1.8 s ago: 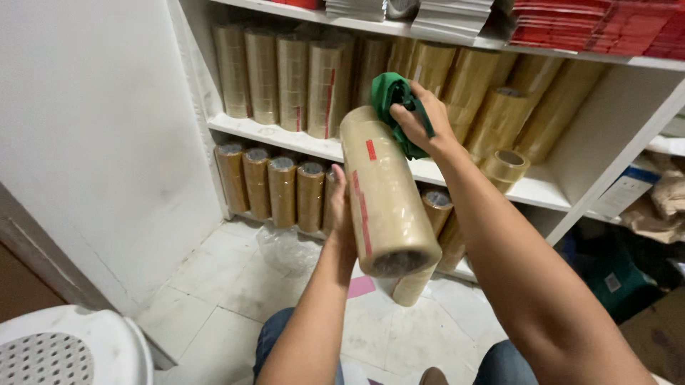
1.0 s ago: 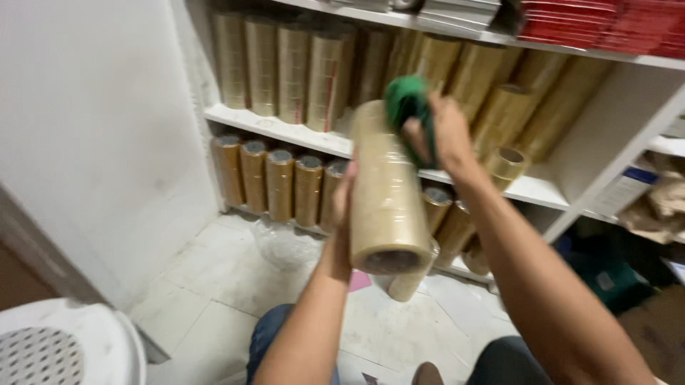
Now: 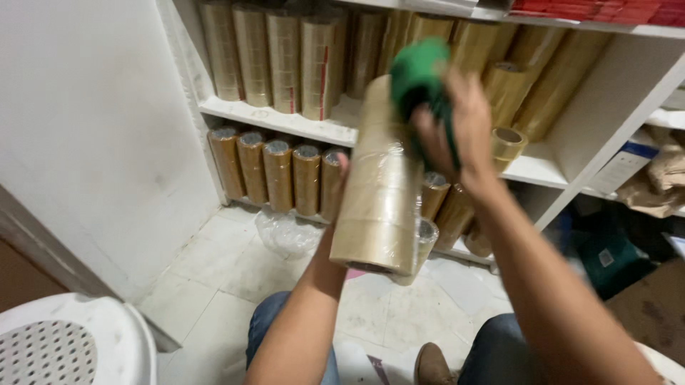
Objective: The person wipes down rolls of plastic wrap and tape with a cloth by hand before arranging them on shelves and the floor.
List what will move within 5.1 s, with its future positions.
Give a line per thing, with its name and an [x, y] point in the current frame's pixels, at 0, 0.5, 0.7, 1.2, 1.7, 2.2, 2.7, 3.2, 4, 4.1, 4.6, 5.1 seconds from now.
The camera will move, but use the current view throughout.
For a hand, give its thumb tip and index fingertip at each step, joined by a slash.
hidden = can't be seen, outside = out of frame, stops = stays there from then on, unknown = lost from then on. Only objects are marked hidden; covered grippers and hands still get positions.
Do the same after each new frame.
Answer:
green cloth: [422, 91] [419, 127] [434, 148] [423, 192] [434, 168] [421, 144] [421, 144] [421, 145] [421, 142] [419, 142] [441, 169] [450, 172]
stack of clear tape rolls: [382, 182] [387, 177] [408, 179] [427, 85] [420, 74] [389, 47] [381, 49] [373, 55] [364, 56] stops
left hand: [347, 156]/[408, 164] [355, 158]/[387, 159] [365, 165]/[393, 164] [343, 163]/[372, 164] [380, 133]/[375, 147] [396, 95]/[346, 69] [382, 86]/[346, 60] [369, 115]/[343, 105] [365, 129]/[352, 121] [368, 147]/[364, 141] [436, 260]/[419, 230] [439, 241]/[423, 224]
right hand: [425, 122]/[434, 80] [422, 156]/[430, 128] [428, 159]/[431, 147] [421, 201]/[420, 183] [432, 172]/[436, 159] [420, 156]/[430, 136] [416, 161]/[429, 138] [415, 164]/[430, 139] [418, 158]/[431, 136] [418, 155]/[431, 134] [440, 190]/[447, 161] [448, 179]/[459, 160]

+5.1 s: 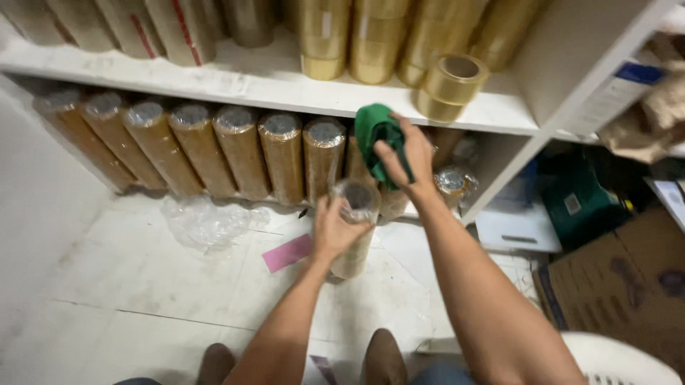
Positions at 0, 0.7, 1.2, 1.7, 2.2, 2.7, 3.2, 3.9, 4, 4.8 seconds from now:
green cloth: [378, 137] [273, 171] outside [232, 45] [268, 60] outside [222, 265] [160, 153] [168, 253] [162, 190]
stack of clear tape rolls: [352, 227] [253, 195] [260, 190] [251, 193] [291, 192] [281, 175] [213, 163] [288, 183] [226, 158] [179, 171]
left hand: [374, 231]/[351, 210] [162, 145]/[137, 122] [49, 164]/[164, 145] [73, 124]/[160, 90] [170, 155]/[228, 146] [111, 142]/[211, 124] outside/[126, 108] [135, 146]/[211, 124] [75, 148]/[159, 117] outside/[38, 100]
right hand: [376, 149]/[391, 117] [283, 223]/[296, 171] [153, 34]/outside [228, 107]/[267, 50] [249, 73]/[276, 42] [178, 11]/outside [259, 314]/[226, 235] [208, 206]/[155, 111] [230, 302]/[159, 197] [161, 220]/[174, 158]

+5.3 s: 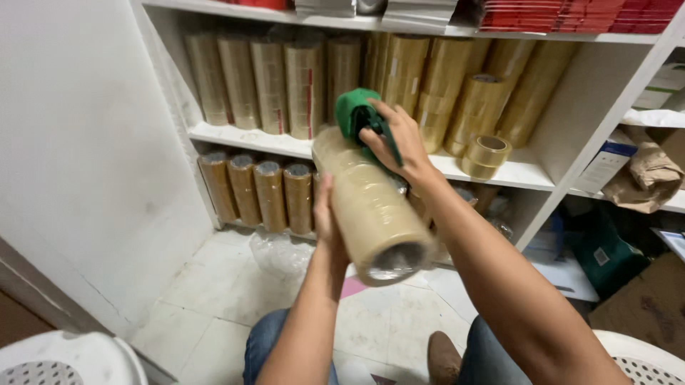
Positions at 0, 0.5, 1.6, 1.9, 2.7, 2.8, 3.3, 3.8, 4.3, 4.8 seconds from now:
green cloth: [361, 118] [364, 129] [402, 191] [384, 189] [364, 168] [379, 147] [405, 192] [404, 193] [398, 191] [407, 187]
stack of clear tape rolls: [370, 205] [345, 196] [355, 193] [340, 183] [309, 188] [324, 189] [359, 174] [387, 155] [385, 139] [371, 131]
left hand: [333, 177]/[361, 170] [314, 174]/[353, 155] [321, 177]/[356, 175] [310, 172]/[342, 167] [300, 174]/[357, 160] [309, 168]/[372, 157] [332, 205]/[370, 205] [342, 204]/[383, 207] [363, 205]/[357, 200] [350, 164]/[347, 171]
right hand: [361, 137]/[365, 104] [376, 155]/[373, 126] [405, 211]/[407, 183] [391, 210]/[388, 182] [377, 207]/[375, 167] [382, 177]/[384, 142] [407, 212]/[410, 187] [410, 215]/[412, 186] [405, 215]/[409, 185] [414, 192]/[412, 166]

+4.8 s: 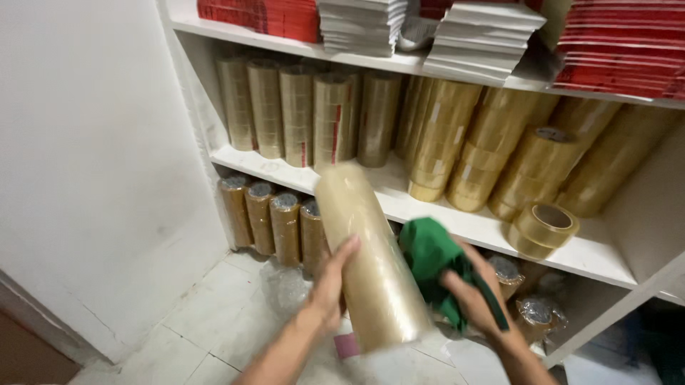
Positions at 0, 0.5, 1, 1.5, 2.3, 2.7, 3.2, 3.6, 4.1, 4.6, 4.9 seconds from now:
green cloth: [437, 260] [432, 199] [429, 190] [430, 190] [444, 206] [470, 199] [447, 267] stops
stack of clear tape rolls: [370, 257] [364, 131] [370, 125] [370, 127] [376, 161] stops
stack of brown tape rolls: [443, 279] [443, 279] [443, 279] [443, 279] [443, 279] [443, 279] [443, 279] [455, 283] [446, 294] [369, 338] [335, 359]
left hand: [359, 245]/[360, 242] [388, 166]/[345, 144] [385, 150]/[344, 131] [373, 180]/[351, 160] [381, 248]/[379, 238] [414, 288]/[426, 262] [408, 304]/[414, 282] [392, 316]/[389, 304] [365, 322]/[353, 316] [379, 371]/[355, 311] [348, 371]/[323, 328]
right hand: [442, 278]/[445, 240] [439, 228]/[448, 205] [440, 231]/[451, 206] [443, 230]/[455, 205] [453, 223]/[469, 208] [470, 223]/[493, 195] [474, 283]/[483, 251] [464, 308]/[471, 276] [449, 297]/[448, 289] [376, 351]/[376, 349] [370, 329]/[369, 328]

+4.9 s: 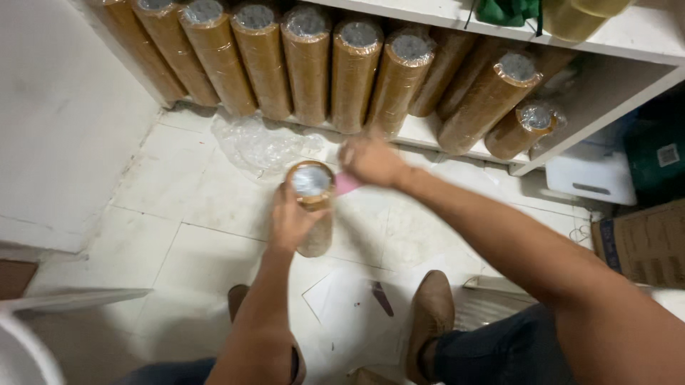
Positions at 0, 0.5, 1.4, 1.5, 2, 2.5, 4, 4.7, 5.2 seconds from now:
stack of brown tape rolls: [311, 205] [277, 198] [277, 194] [278, 196] [272, 195] [266, 190] [268, 194] [269, 194] [254, 211]
stack of brown tape rolls: [399, 83] [394, 91] [326, 184] [327, 189] [328, 200] [321, 203] [323, 210] [323, 209] [311, 219]
stack of brown tape rolls: [487, 104] [487, 104] [487, 104] [487, 104] [487, 104] [485, 107] [361, 187] [366, 194] [356, 196]
left hand: [329, 214]/[291, 177] [300, 215]/[256, 188] [311, 208]/[275, 178] [311, 210]/[274, 178] [333, 225]/[302, 175] [314, 226]/[310, 210] [335, 227]/[321, 211] [332, 236]/[315, 217] [291, 232]/[290, 225]
right hand: [348, 168]/[346, 168] [398, 99]/[394, 75] [346, 201]/[337, 197] [344, 208]/[339, 202] [343, 216]/[334, 203] [465, 133]/[474, 104] [373, 193]/[362, 183] [370, 214]/[368, 200] [368, 198]/[359, 189]

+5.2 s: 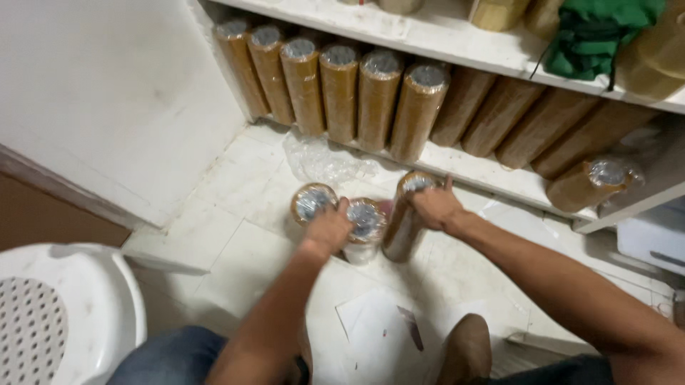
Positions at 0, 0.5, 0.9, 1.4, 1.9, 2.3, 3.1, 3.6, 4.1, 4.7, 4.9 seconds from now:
stack of brown tape rolls: [315, 212] [259, 212] [232, 221] [234, 215] stops
stack of brown tape rolls: [363, 229] [308, 231] [282, 245] [279, 251] [285, 248] stops
stack of brown tape rolls: [408, 216] [359, 202] [324, 202] [308, 207] [312, 202] stops
stack of brown tape rolls: [417, 112] [417, 112] [417, 112] [417, 112] [412, 115] [385, 160] [350, 224] stops
left hand: [342, 238]/[342, 232] [279, 233]/[293, 230] [254, 244]/[268, 242] [287, 248]/[284, 232] [320, 240]/[320, 201] [323, 216]/[304, 190] [313, 205]/[295, 202] [325, 210]/[299, 197] [336, 219]/[301, 203] stops
right hand: [419, 220]/[411, 210] [366, 212]/[358, 206] [328, 216]/[319, 210] [326, 195]/[317, 182] [420, 118]/[416, 99] [397, 177]/[388, 163] [355, 244]/[361, 241] [364, 254]/[355, 249] [364, 177]/[363, 168] [387, 98]/[384, 91] [384, 120]/[377, 111]

